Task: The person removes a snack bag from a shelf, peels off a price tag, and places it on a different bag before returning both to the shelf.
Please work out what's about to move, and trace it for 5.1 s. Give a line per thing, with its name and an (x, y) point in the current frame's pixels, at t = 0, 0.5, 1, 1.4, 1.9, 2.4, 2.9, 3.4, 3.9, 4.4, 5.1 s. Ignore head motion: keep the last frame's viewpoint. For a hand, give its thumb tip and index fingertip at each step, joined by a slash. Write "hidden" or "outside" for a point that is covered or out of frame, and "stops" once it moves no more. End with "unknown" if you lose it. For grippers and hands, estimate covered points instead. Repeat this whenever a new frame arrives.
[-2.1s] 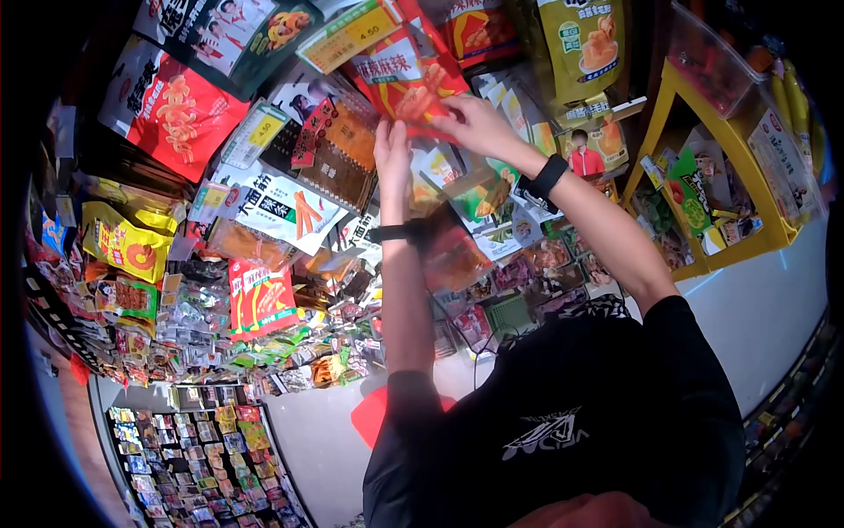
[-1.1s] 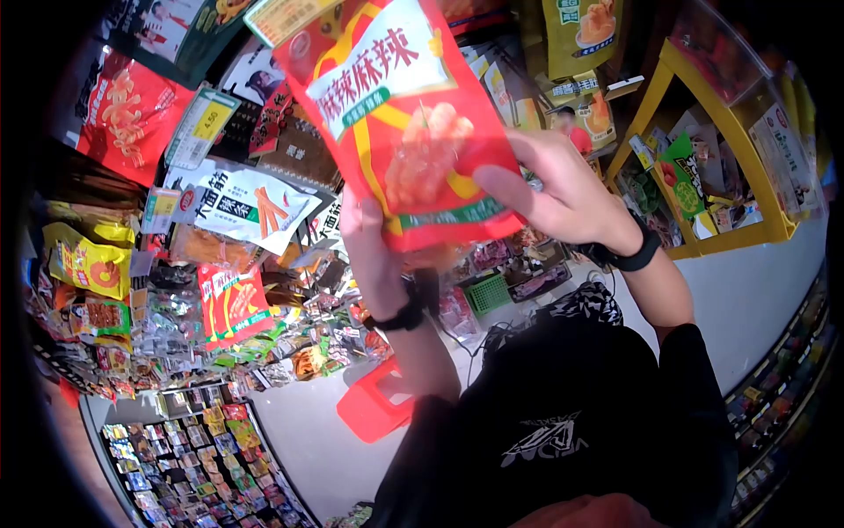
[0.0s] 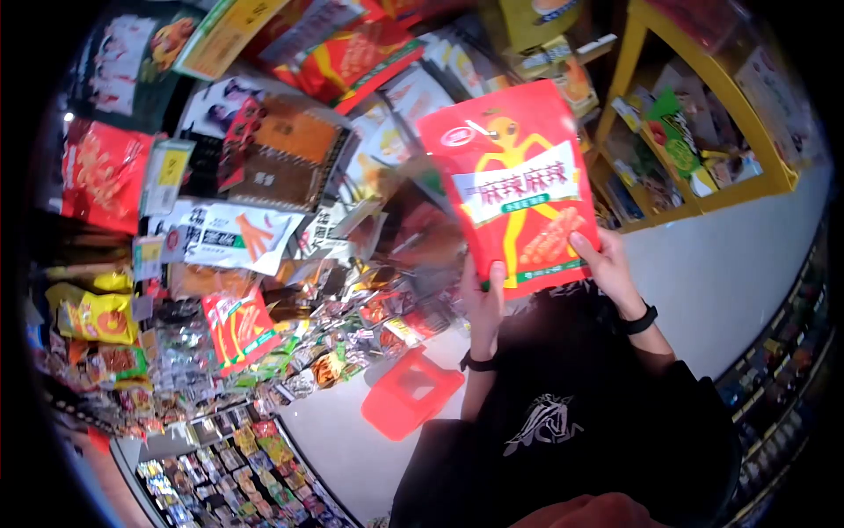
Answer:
red snack bag with yellow alien: (518, 189) (506, 194) (505, 198) (503, 204) (507, 203) (529, 181) (552, 161) (572, 167) (545, 240) (478, 323) (432, 448)
left hand: (498, 262)/(492, 243) (483, 257)/(476, 241) (474, 261)/(477, 248) (478, 264)/(490, 257) (480, 265)/(493, 258) (509, 249)/(518, 247) (542, 230)/(543, 229) (582, 234)/(576, 229) (573, 296)/(567, 291) (508, 375)/(504, 367) (469, 473)/(468, 467)
right hand: (572, 235)/(563, 232) (575, 226)/(552, 236) (577, 224)/(554, 238) (575, 231)/(554, 243) (576, 230)/(556, 236) (600, 203)/(578, 205) (612, 194)/(603, 186) (631, 205)/(621, 194) (605, 248)/(596, 248) (542, 346)/(534, 341) (478, 457)/(471, 453)

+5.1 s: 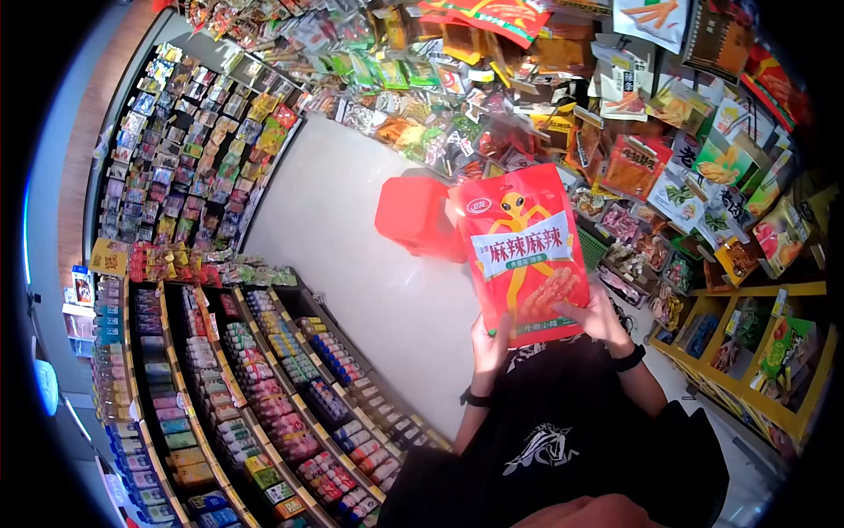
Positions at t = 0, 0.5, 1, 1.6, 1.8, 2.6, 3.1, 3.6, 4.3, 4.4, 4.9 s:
red snack bag with yellow alien: (524, 253) (533, 224) (551, 179) (600, 149) (579, 142) (453, 107) (430, 44) outside outside outside outside
left hand: (505, 313)/(506, 308) (511, 275)/(512, 269) (524, 232)/(520, 232) (550, 174)/(555, 171) (528, 159)/(532, 152) (418, 146)/(422, 135) (402, 91)/(404, 78) (402, 4)/outside (415, 0)/outside outside (406, 10)/(416, 12)
right hand: (556, 307)/(553, 299) (558, 270)/(555, 267) (584, 223)/(582, 213) (596, 200)/(606, 174) (565, 194)/(577, 173) (454, 150)/(460, 146) (423, 99)/(432, 85) (424, 10)/(439, 3) (434, 14)/(478, 10) (437, 14)/(476, 9) (443, 22)/(483, 14)

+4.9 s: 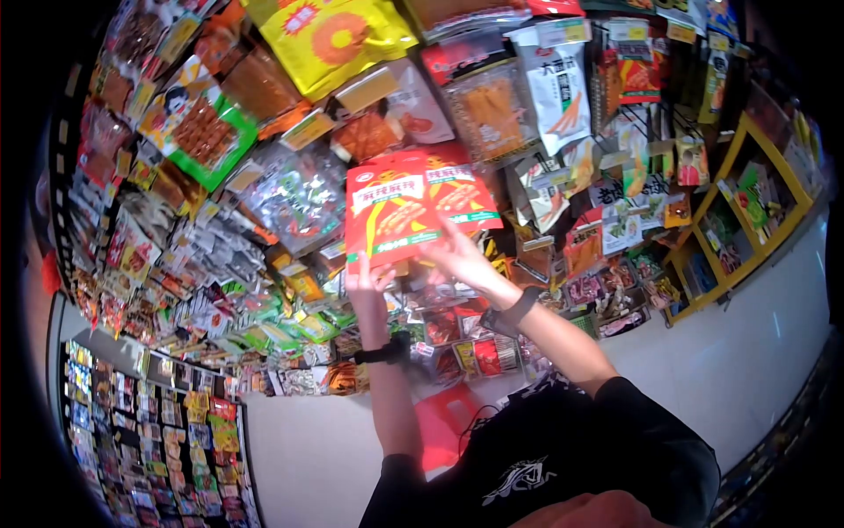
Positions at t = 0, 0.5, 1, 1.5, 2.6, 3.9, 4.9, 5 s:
red snack bag with yellow alien: (390, 209) (393, 207) (393, 208) (389, 228) (476, 369) (711, 315) (704, 245) (696, 240)
left hand: (360, 254)/(362, 251) (348, 253)/(348, 247) (358, 252)/(351, 247) (357, 273)/(359, 259) (463, 385)/(459, 370) (707, 322)/(702, 313) (702, 242)/(696, 239) (697, 238)/(692, 235)
right hand: (425, 248)/(441, 216) (425, 240)/(439, 217) (425, 234)/(431, 205) (423, 244)/(414, 219) (518, 394)/(524, 383) (723, 340)/(718, 345) (716, 263)/(713, 260) (709, 260)/(706, 256)

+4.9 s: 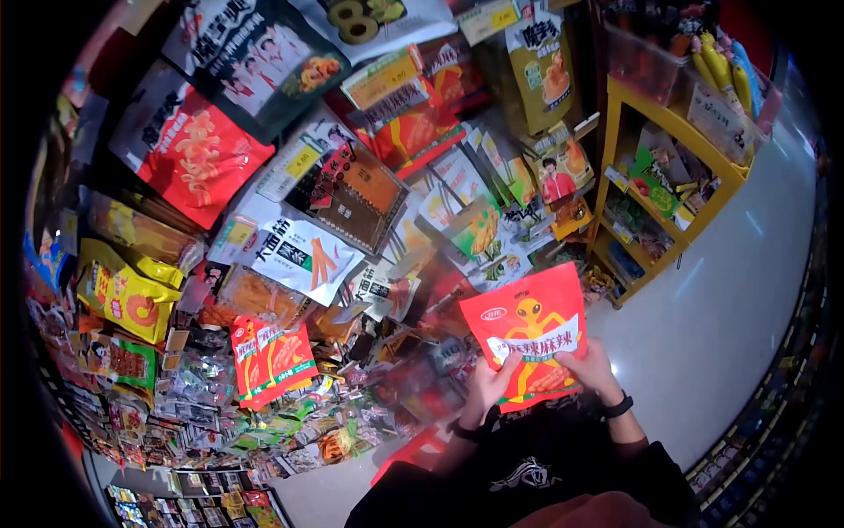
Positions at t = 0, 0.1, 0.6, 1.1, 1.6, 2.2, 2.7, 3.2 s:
red snack bag with yellow alien: (531, 339) (524, 332) (497, 300) (454, 184) (428, 140) (421, 129) (423, 122) (411, 128)
left hand: (517, 349)/(514, 340) (511, 343)/(510, 334) (496, 317)/(486, 308) (445, 214)/(429, 205) (420, 164)/(402, 158) (360, 105)/(340, 96) (381, 89)/(343, 91) (367, 95)/(344, 92)
right hand: (558, 353)/(558, 343) (551, 346)/(552, 336) (529, 297)/(528, 292) (504, 181)/(499, 174) (478, 135)/(468, 126) (450, 111)/(444, 109) (442, 113)/(443, 114) (432, 99)/(434, 101)

